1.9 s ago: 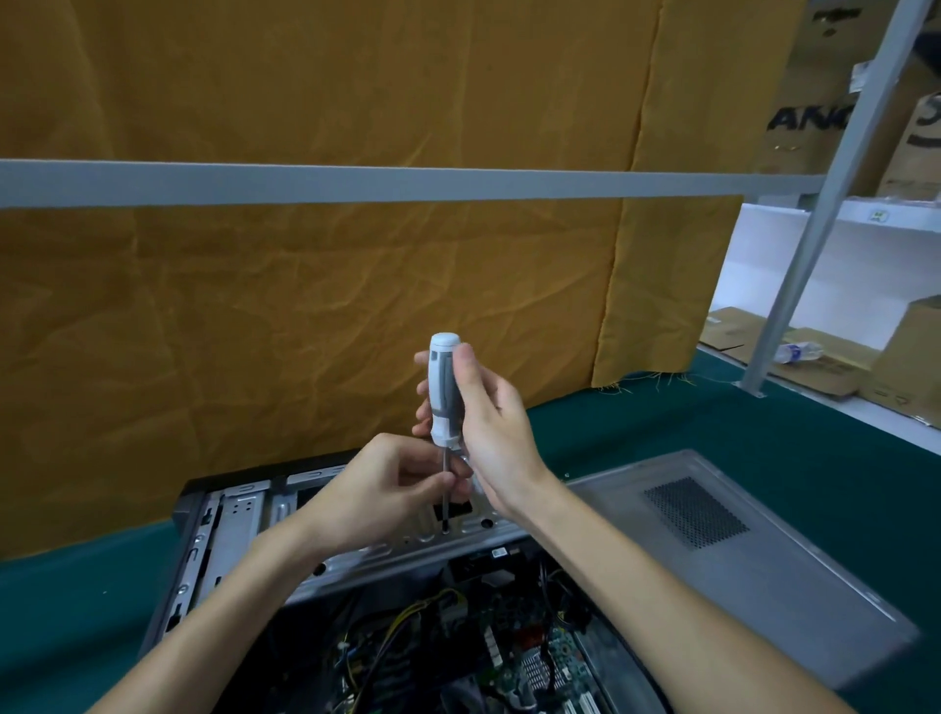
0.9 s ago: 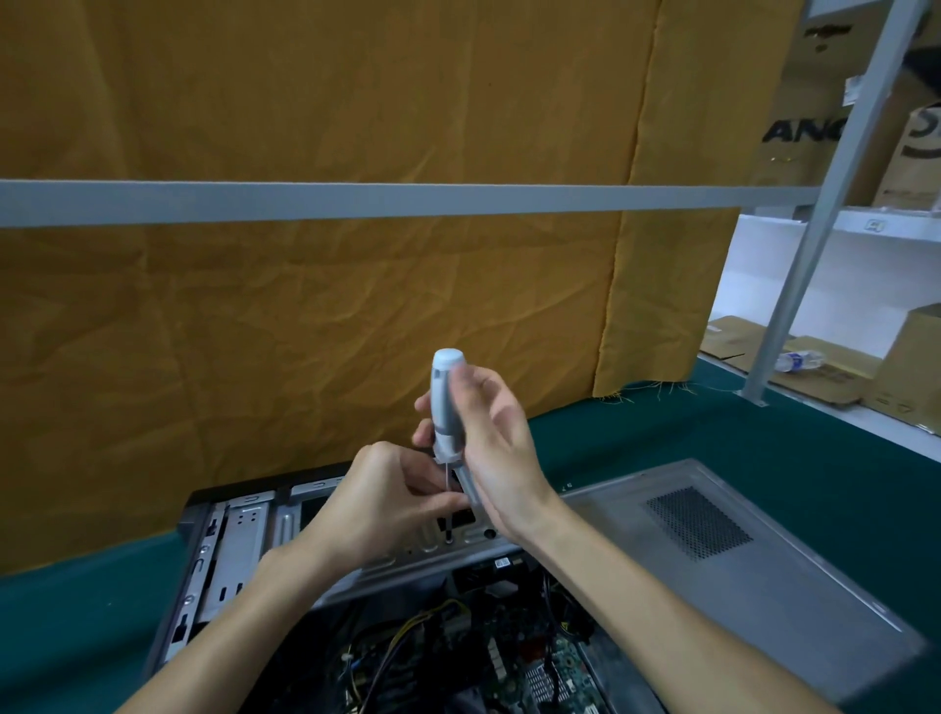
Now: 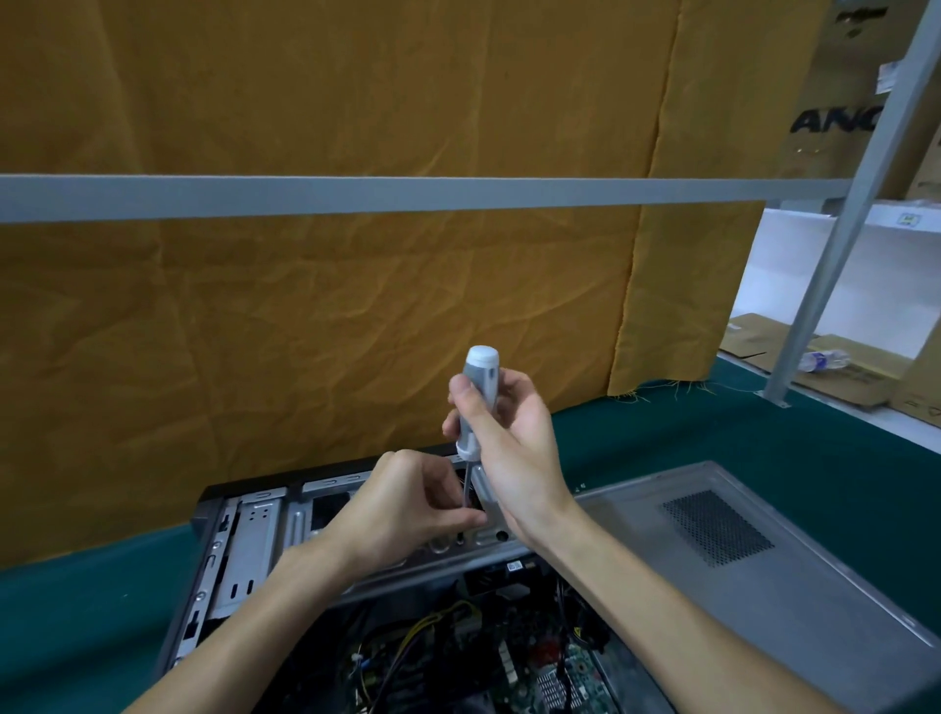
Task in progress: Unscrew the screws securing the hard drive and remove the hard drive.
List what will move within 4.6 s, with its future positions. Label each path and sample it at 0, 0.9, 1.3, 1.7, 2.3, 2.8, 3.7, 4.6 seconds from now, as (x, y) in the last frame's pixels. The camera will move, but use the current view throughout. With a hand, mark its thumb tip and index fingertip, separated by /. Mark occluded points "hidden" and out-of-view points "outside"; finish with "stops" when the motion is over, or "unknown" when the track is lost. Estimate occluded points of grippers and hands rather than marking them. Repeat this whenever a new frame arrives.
grey and white screwdriver: (475, 420) (495, 424) (461, 420) (460, 422) (531, 378) (506, 453) (615, 464) (601, 429)
small silver screw: hidden hidden hidden (464, 542) (459, 458) (458, 445) hidden hidden
left hand: (491, 515)/(460, 517) (488, 540)/(462, 529) (477, 535)/(462, 533) (466, 537)/(457, 539) (463, 456)/(459, 471) (462, 446)/(473, 460) (464, 482)/(458, 444) (473, 487)/(483, 464)
right hand: (453, 378)/(461, 378) (450, 389)/(466, 401) (462, 367)/(428, 390) (477, 346)/(423, 385) (461, 365)/(484, 373) (470, 448)/(470, 453) (599, 478)/(607, 477) (576, 361)/(578, 416)

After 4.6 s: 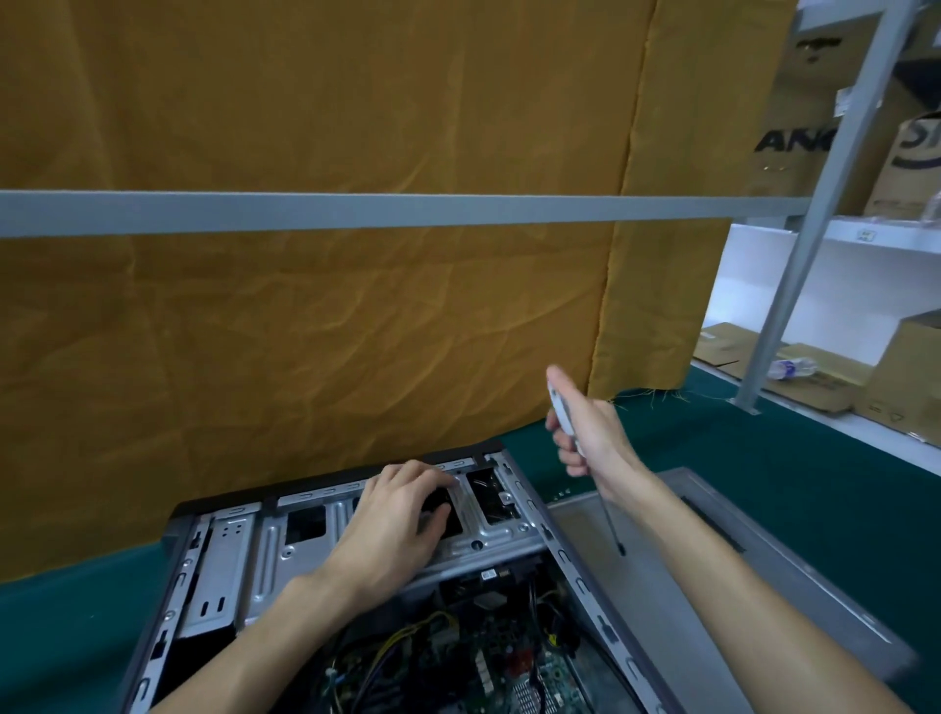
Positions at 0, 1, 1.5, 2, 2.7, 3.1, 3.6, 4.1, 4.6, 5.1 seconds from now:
grey and white screwdriver: (573, 439) (542, 411) (534, 418) (529, 420) (534, 419) (539, 418) (536, 416) (537, 418) (547, 416) (539, 420)
left hand: (449, 498)/(459, 475) (492, 529)/(525, 501) (496, 530)/(527, 508) (541, 498)/(539, 516) (535, 492)/(551, 493) (538, 497)/(549, 494) (547, 499)/(530, 499) (540, 509)/(537, 506) (522, 521)/(526, 519) (528, 524)/(526, 523)
right hand: (549, 373)/(551, 426) (561, 337)/(528, 402) (548, 353)/(521, 403) (499, 360)/(510, 387) (533, 365)/(510, 378) (540, 368)/(520, 376) (522, 375)/(524, 377) (557, 365)/(528, 385) (556, 361)/(532, 382) (563, 363)/(514, 399)

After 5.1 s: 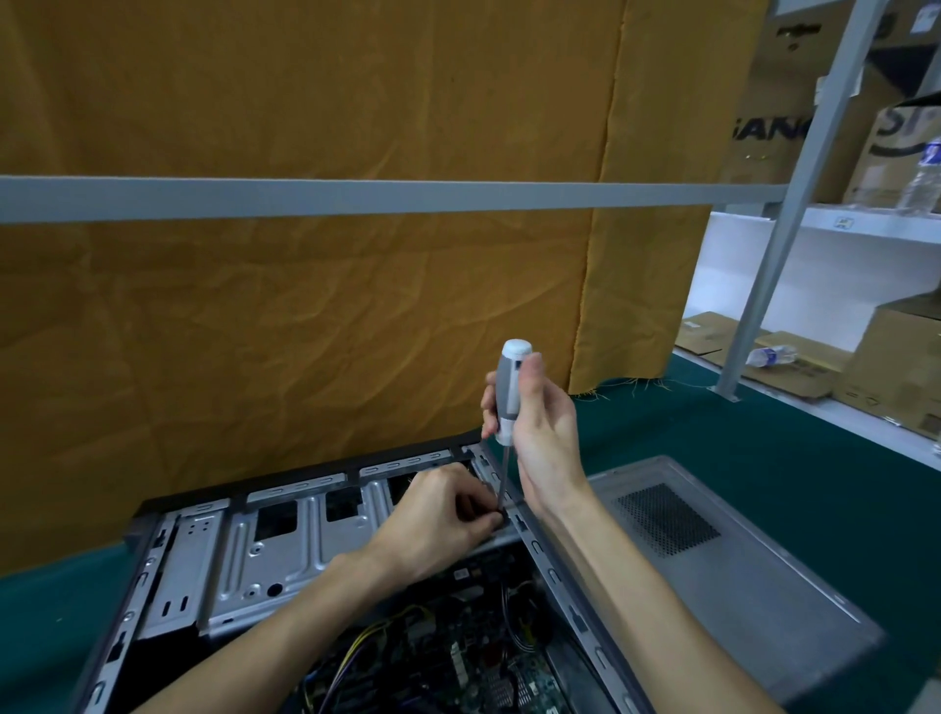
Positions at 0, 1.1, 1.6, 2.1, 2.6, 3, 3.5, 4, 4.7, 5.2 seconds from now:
grey and white screwdriver: (509, 409) (502, 408) (525, 392) (510, 448) (586, 434) (565, 463) (554, 478) (550, 473) (579, 527) hidden
small silver screw: (501, 514) (501, 513) (503, 510) (467, 441) hidden hidden hidden hidden (556, 478) hidden
left hand: (502, 514)/(500, 514) (505, 513)/(497, 515) (508, 512)/(503, 519) (468, 441)/(486, 450) (450, 476)/(455, 448) (448, 478)/(450, 449) (447, 479)/(447, 451) (446, 481)/(445, 454) (446, 481)/(446, 456) (457, 512)/(451, 477)
right hand: (531, 352)/(485, 389) (504, 344)/(499, 357) (506, 336)/(495, 362) (472, 445)/(480, 454) (566, 436)/(582, 452) (557, 472)/(562, 469) (551, 484)/(540, 485) (543, 478)/(534, 469) (572, 522)/(573, 518) (524, 480)/(519, 485)

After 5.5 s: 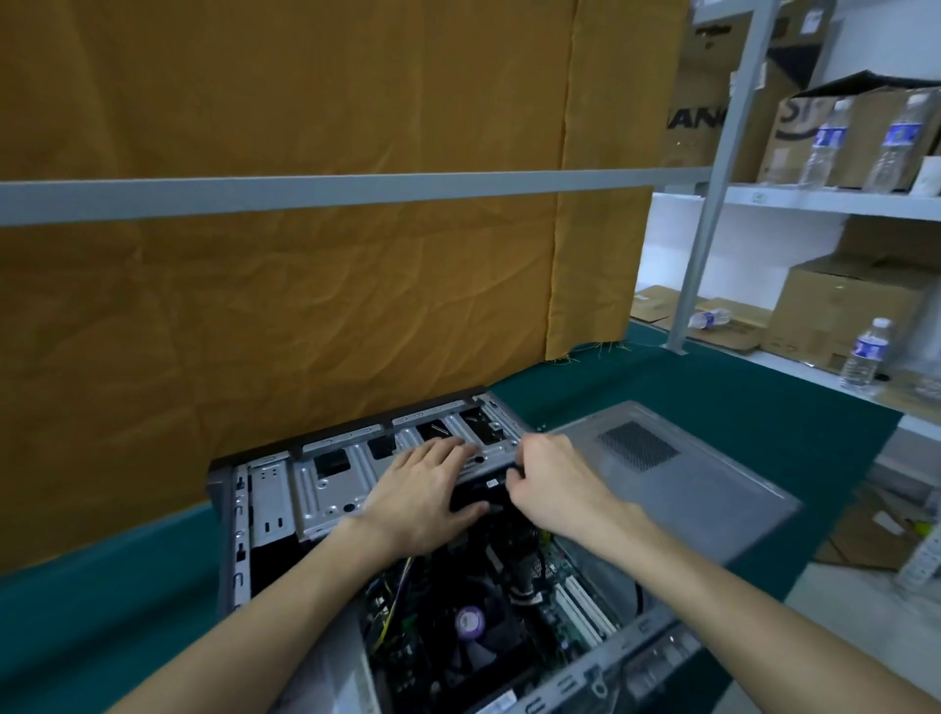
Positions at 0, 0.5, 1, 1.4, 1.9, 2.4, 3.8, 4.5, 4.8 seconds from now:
hard drive: hidden (506, 480) (506, 480) (508, 474) (508, 475) (507, 473) (511, 476) (493, 486) (517, 516)
left hand: (491, 499)/(479, 438) (483, 486)/(482, 437) (487, 494)/(482, 439) (496, 479)/(492, 424) (497, 477)/(493, 424) (493, 476)/(492, 422) (498, 483)/(493, 426) (446, 459)/(469, 462) (462, 501)/(507, 468)
right hand: (513, 464)/(521, 472) (516, 484)/(518, 484) (520, 481)/(513, 479) (519, 478)/(509, 486) (518, 479)/(510, 482) (510, 477)/(491, 481) (506, 495)/(511, 504) (488, 506)/(483, 494) (523, 544)/(518, 530)

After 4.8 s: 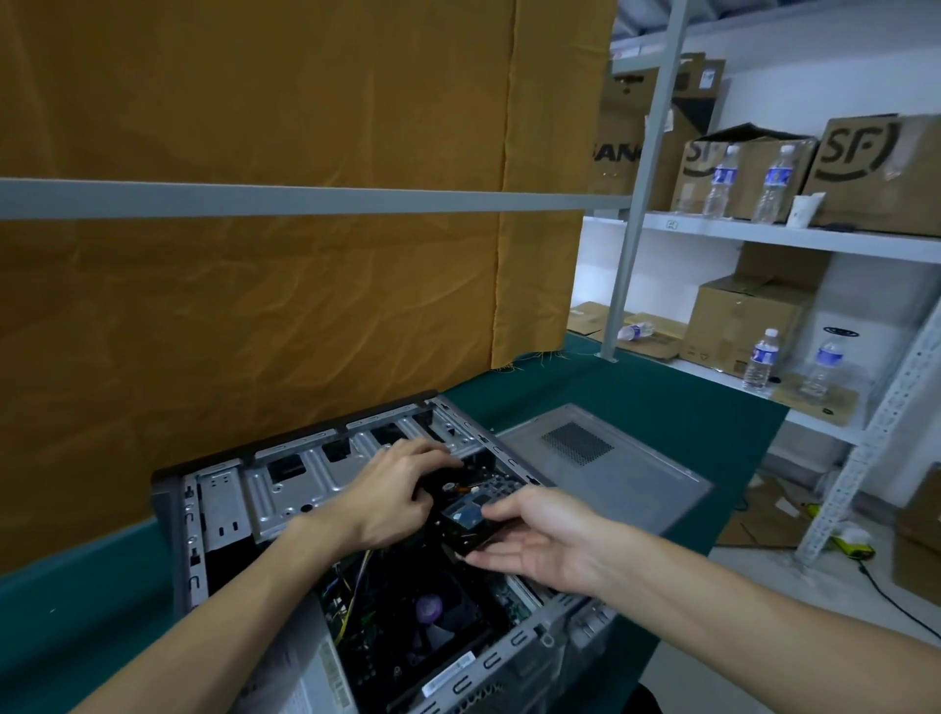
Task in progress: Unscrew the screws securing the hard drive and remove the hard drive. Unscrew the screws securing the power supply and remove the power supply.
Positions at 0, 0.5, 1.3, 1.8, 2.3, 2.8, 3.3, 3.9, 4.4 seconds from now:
grey and white screwdriver: (523, 466) (523, 466) (523, 466) (523, 466) (523, 466) (512, 438) (522, 387) (440, 647) (449, 621)
hard drive: (470, 505) (506, 454) (568, 430) (575, 420) (586, 420) stops
left hand: (418, 495)/(460, 463) (465, 403)/(481, 424) (487, 419)/(491, 436) (488, 417)/(491, 435) (492, 416)/(492, 437) (488, 424)/(488, 414) (442, 463)/(443, 447) outside/(386, 686) outside/(394, 677)
right hand: (477, 527)/(471, 516) (552, 435)/(514, 459) (556, 443)/(574, 425) (562, 433)/(580, 412) (543, 436)/(549, 414) (500, 437)/(508, 428) (510, 390)/(534, 381) (423, 656)/(430, 636) (433, 625)/(442, 602)

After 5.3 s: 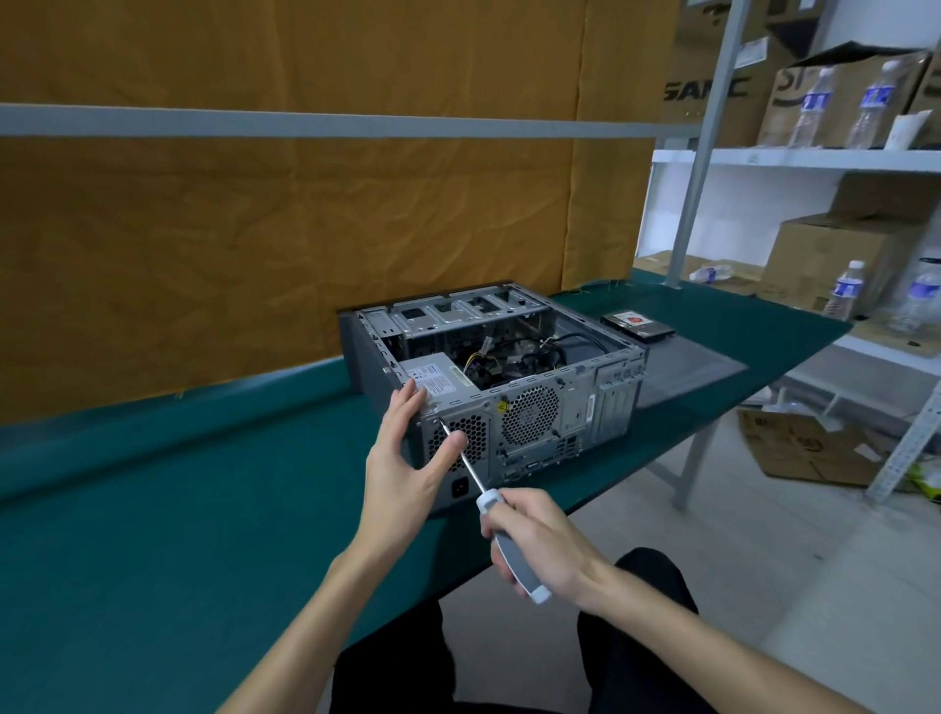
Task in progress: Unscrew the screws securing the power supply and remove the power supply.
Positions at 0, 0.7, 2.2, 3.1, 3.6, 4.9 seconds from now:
grey and white screwdriver: (501, 530) (500, 527) (466, 492) (466, 497) (468, 500) (463, 493)
left hand: (462, 432)/(428, 386) (457, 435)/(420, 394) (444, 410)/(458, 428) (448, 414)/(468, 420) stops
right hand: (482, 515)/(494, 534) (479, 505)/(479, 535) (436, 444)/(442, 479) (447, 464)/(425, 493) (441, 480)/(425, 511) (445, 459)/(421, 498)

